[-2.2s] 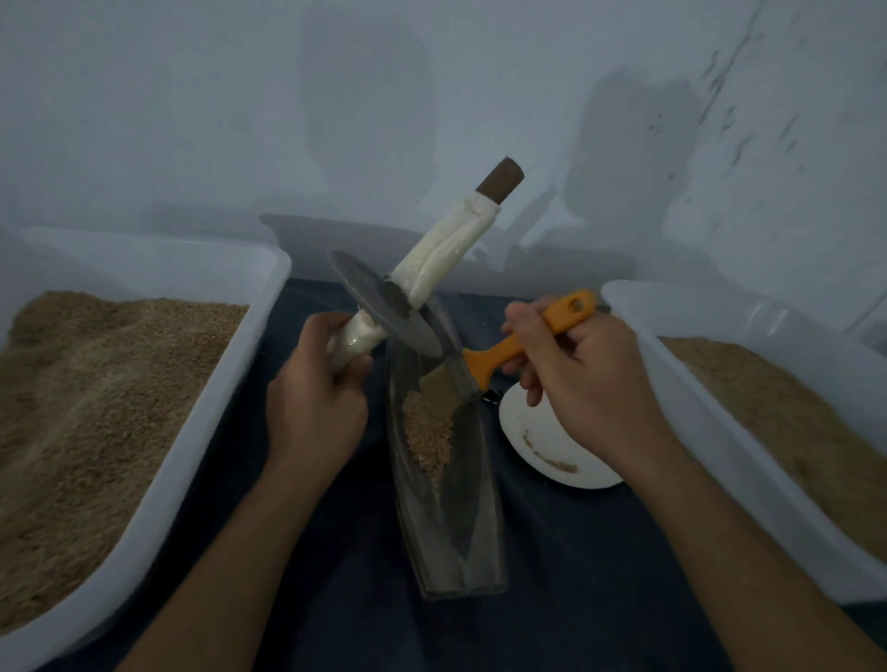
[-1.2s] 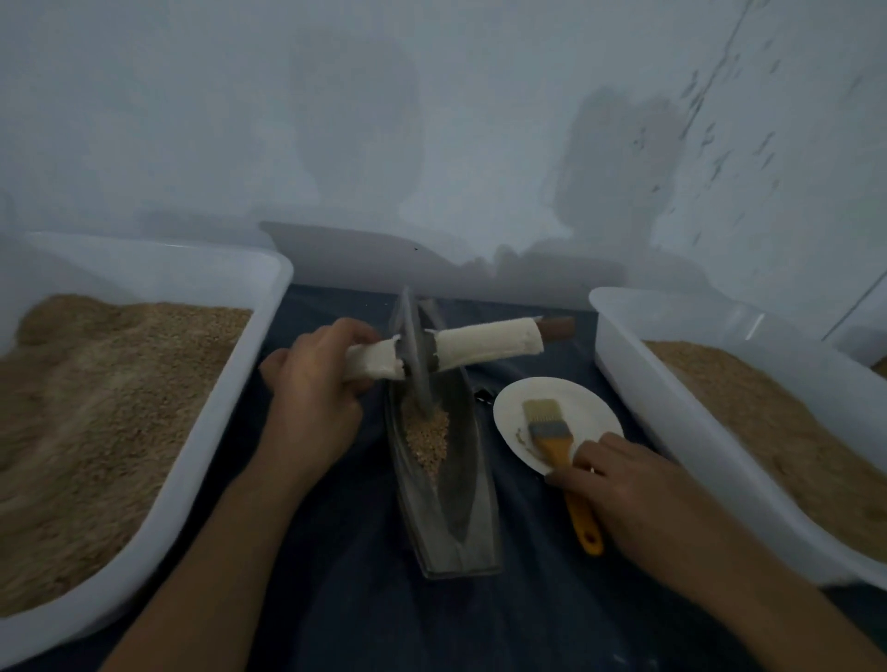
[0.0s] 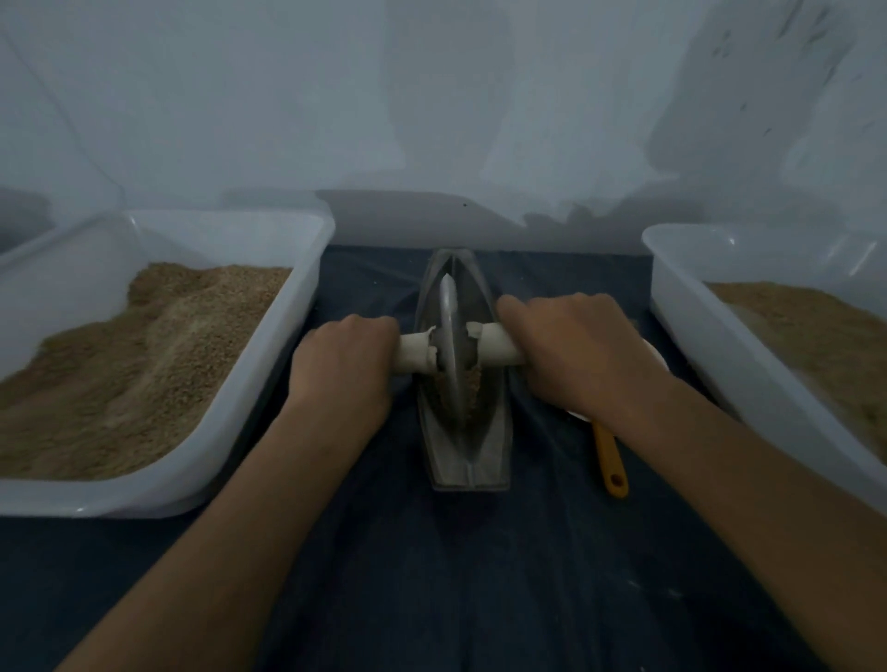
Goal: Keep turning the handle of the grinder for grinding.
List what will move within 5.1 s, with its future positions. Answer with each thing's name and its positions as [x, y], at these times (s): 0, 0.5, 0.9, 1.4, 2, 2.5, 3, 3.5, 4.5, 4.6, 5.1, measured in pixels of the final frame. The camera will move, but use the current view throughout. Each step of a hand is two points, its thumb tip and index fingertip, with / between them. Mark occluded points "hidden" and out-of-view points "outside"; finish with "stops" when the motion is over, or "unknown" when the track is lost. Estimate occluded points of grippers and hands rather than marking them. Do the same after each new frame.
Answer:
metal grinding wheel with white-wrapped handles: [452, 348] [457, 302] [459, 323] [459, 354] [457, 335] [471, 295] [455, 308] [472, 358] [465, 296] [469, 285] [456, 337]
left hand: [378, 364]/[380, 350] [395, 310]/[397, 294] [387, 332]/[392, 315] [370, 391]/[384, 362] [378, 356]/[390, 338] [405, 289]/[406, 283] [379, 316]/[388, 310] [364, 358]/[383, 350] [397, 307]/[398, 286] [404, 285]/[406, 274] [358, 365]/[378, 342]
right hand: [533, 363]/[528, 335] [510, 308]/[517, 292] [515, 330]/[523, 313] [541, 324]/[529, 334] [530, 334]/[524, 324] [506, 309]/[512, 288] [516, 320]/[516, 298] [545, 344]/[540, 348] [503, 315]/[505, 294] [501, 311]/[502, 292] [520, 334]/[506, 316]

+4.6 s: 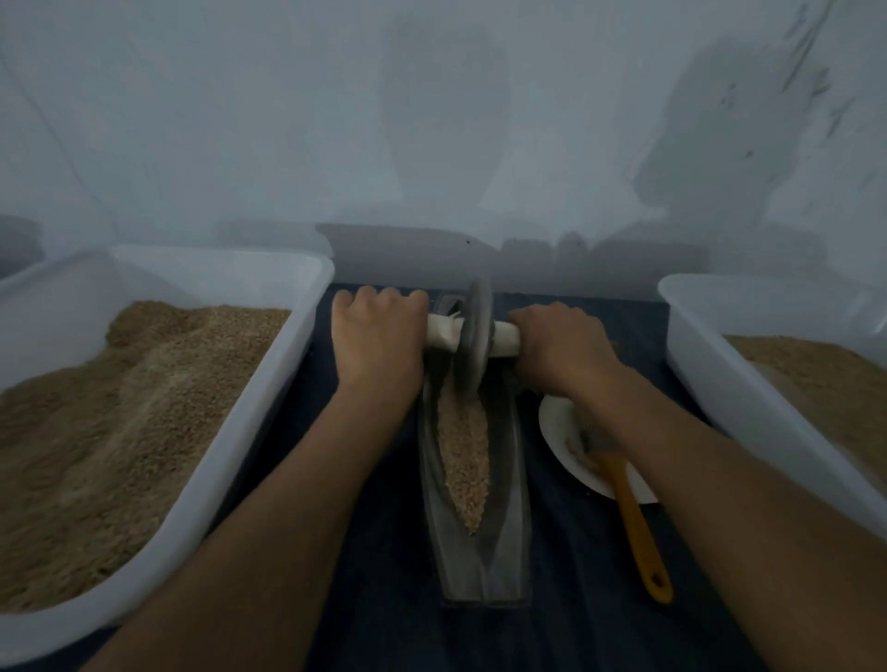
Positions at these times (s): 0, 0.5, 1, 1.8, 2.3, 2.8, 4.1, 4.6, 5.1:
metal grinding wheel with white-wrapped handles: [477, 337] [464, 398] [465, 398] [465, 414] [473, 342] [473, 362] [469, 414] [462, 338] [465, 379]
left hand: [407, 336]/[410, 325] [354, 430]/[378, 405] [364, 428]/[381, 386] [358, 440]/[378, 400] [401, 359]/[406, 325] [386, 380]/[400, 343] [360, 458]/[382, 401] [389, 355]/[399, 327] [373, 409]/[391, 374]
right hand: [510, 364]/[512, 343] [533, 395]/[519, 375] [539, 402]/[526, 379] [550, 419]/[537, 398] [511, 368]/[511, 350] [516, 382]/[516, 362] [557, 419]/[538, 400] [505, 351]/[512, 326] [518, 390]/[520, 368]

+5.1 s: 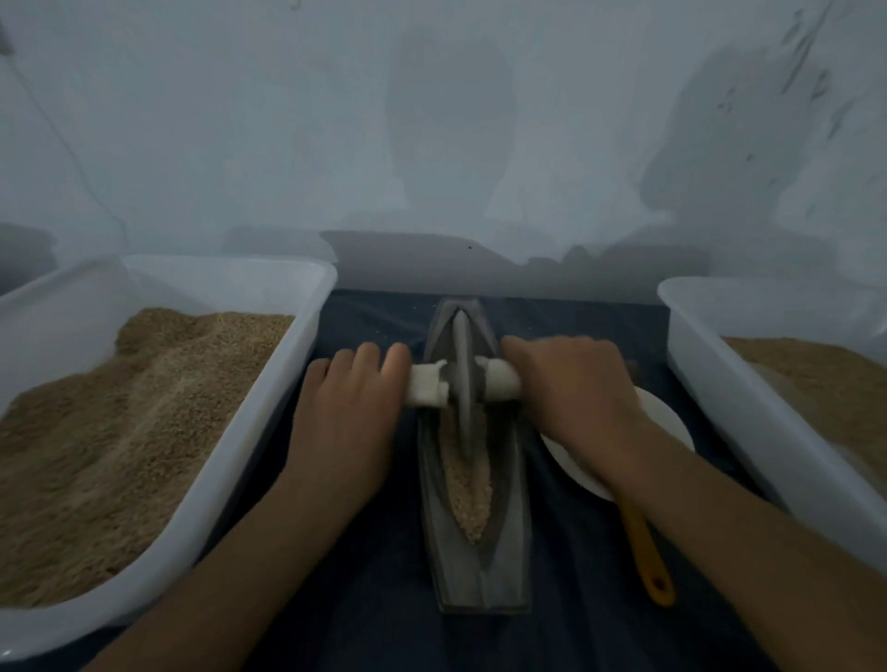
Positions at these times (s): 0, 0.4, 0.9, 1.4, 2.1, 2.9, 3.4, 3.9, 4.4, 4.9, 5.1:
metal grinding wheel with white-wrapped handles: [466, 382] [474, 369] [473, 345] [468, 422] [469, 388] [464, 397] [469, 351] [457, 419] [464, 361] stops
left hand: [375, 412]/[392, 378] [388, 379]/[402, 351] [399, 356]/[407, 327] [351, 473]/[382, 428] [370, 436]/[393, 394] [370, 435]/[390, 389] [389, 373]/[399, 332] [357, 466]/[382, 413] [392, 377]/[399, 351] [395, 365]/[398, 360] [398, 364]/[401, 355]
right hand: [519, 394]/[520, 371] [525, 386]/[522, 360] [509, 376]/[514, 356] [552, 421]/[536, 400] [521, 390]/[516, 364] [523, 405]/[524, 380] [512, 362]/[513, 344] [548, 441]/[536, 404] [511, 363]/[511, 343] [509, 374]/[513, 359] [510, 376]/[513, 348]

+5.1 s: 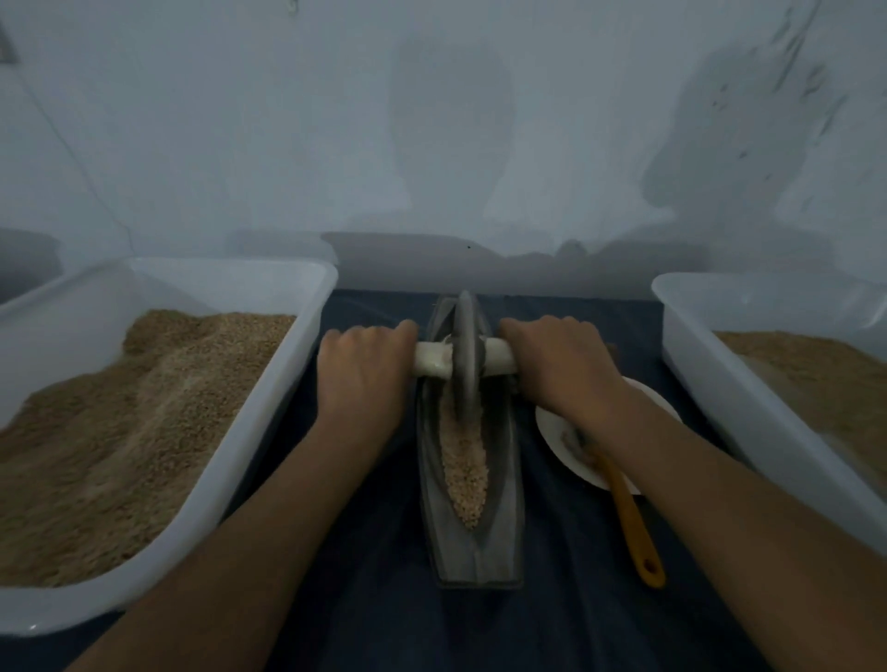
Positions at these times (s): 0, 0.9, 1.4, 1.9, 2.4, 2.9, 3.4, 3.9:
metal grinding wheel with white-wrapped handles: [467, 359] [463, 391] [457, 344] [460, 407] [467, 400] [468, 338] [455, 414] [462, 372]
left hand: [398, 361]/[400, 352] [398, 403]/[396, 385] [394, 349]/[395, 343] [386, 429]/[385, 405] [390, 425]/[394, 403] [399, 334]/[404, 330] [380, 447]/[386, 418] [395, 390]/[400, 364]
right hand: [507, 371]/[509, 344] [523, 387]/[520, 368] [510, 355]/[512, 333] [530, 409]/[522, 385] [524, 412]/[521, 389] [509, 358]/[505, 338] [537, 427]/[526, 388] [512, 374]/[509, 345]

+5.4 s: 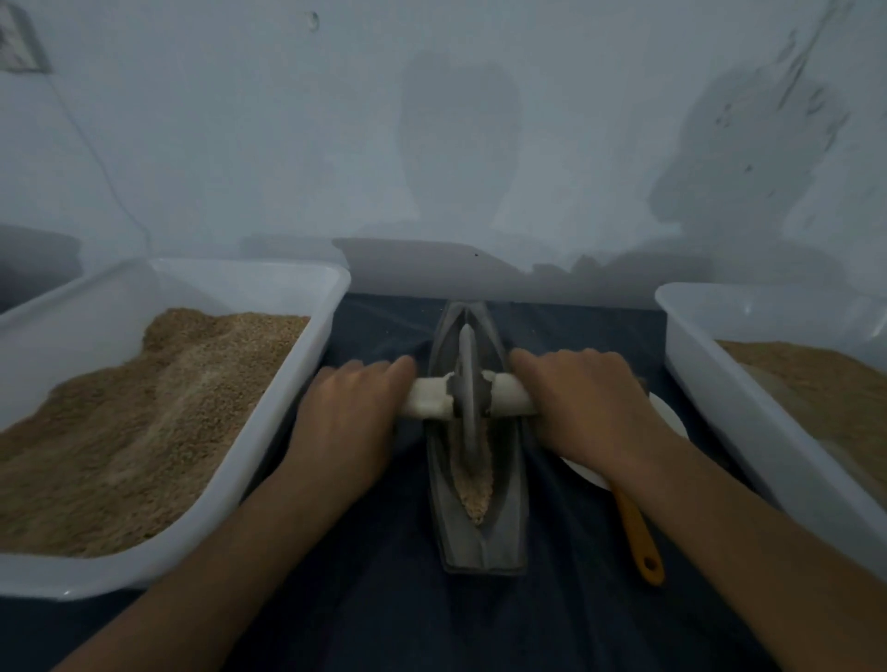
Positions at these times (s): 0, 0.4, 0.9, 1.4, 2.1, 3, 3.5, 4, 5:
metal grinding wheel with white-wrapped handles: [470, 395] [475, 358] [472, 416] [473, 369] [472, 360] [480, 401] [470, 356] [474, 382] [473, 355]
left hand: [396, 420]/[401, 398] [403, 359]/[411, 350] [393, 438]/[404, 412] [406, 376]/[416, 355] [409, 366]/[414, 348] [406, 423]/[407, 398] [404, 356]/[410, 347] [385, 400]/[400, 370] [417, 322]/[407, 345]
right hand: [524, 407]/[528, 381] [514, 373]/[509, 350] [548, 435]/[539, 401] [519, 375]/[521, 350] [516, 368]/[516, 342] [538, 404]/[538, 387] [515, 364]/[517, 338] [522, 388]/[520, 365] [517, 316]/[530, 355]

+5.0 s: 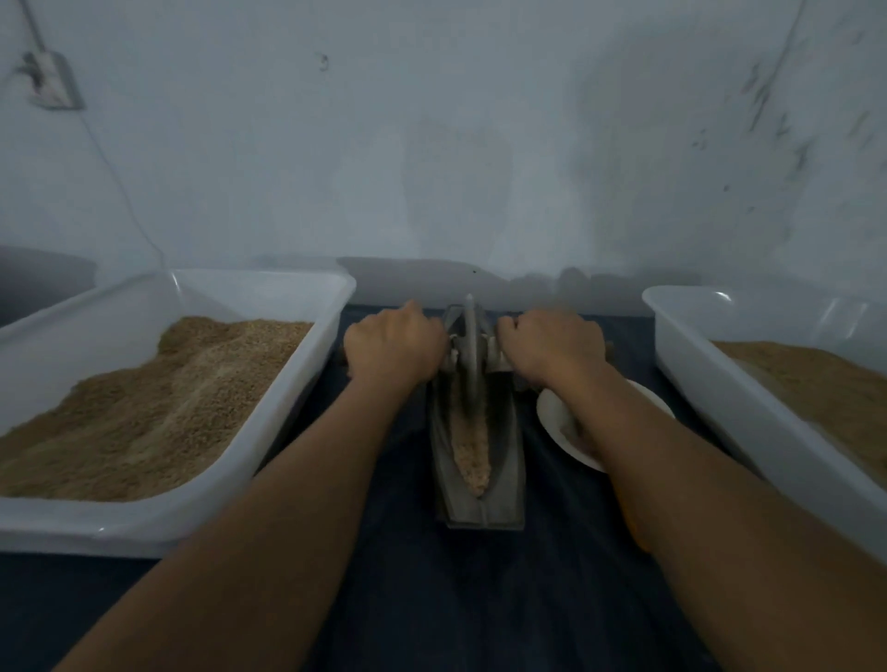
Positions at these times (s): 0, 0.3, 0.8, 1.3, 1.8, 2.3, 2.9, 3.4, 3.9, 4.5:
metal grinding wheel with white-wrapped handles: [471, 351] [466, 346] [474, 399] [469, 340] [461, 403] [482, 334] [466, 381] [474, 348] [467, 367] [471, 386]
left hand: [419, 321]/[409, 343] [423, 322]/[400, 311] [418, 403]/[398, 367] [425, 329]/[424, 337] [402, 402]/[400, 400] [429, 320]/[427, 338] [414, 371]/[405, 386] [426, 331]/[418, 349] [420, 349]/[409, 369] [420, 376]/[410, 379]
right hand: [512, 313]/[526, 350] [499, 309]/[519, 335] [529, 371]/[552, 414] [517, 317]/[521, 339] [520, 364]/[543, 408] [521, 328]/[525, 343] [516, 343]/[538, 394] [519, 324]/[526, 354] [515, 336]/[533, 368] [528, 357]/[531, 386]

